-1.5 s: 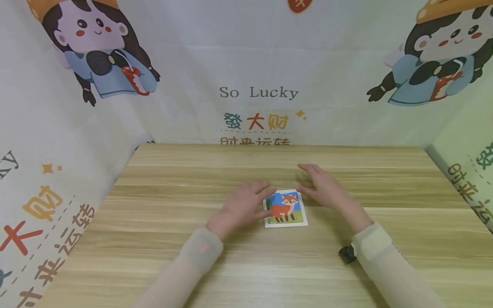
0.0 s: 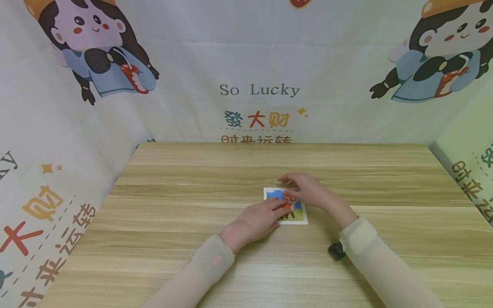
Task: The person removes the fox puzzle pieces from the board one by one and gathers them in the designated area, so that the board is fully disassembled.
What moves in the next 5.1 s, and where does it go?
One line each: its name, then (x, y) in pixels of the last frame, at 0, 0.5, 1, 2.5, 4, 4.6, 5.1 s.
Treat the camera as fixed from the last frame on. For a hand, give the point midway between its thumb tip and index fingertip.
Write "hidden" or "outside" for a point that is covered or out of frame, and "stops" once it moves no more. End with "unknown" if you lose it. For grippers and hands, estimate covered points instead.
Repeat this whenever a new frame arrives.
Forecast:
right hand: (273, 184) (272, 184) (268, 186) (263, 187) stops

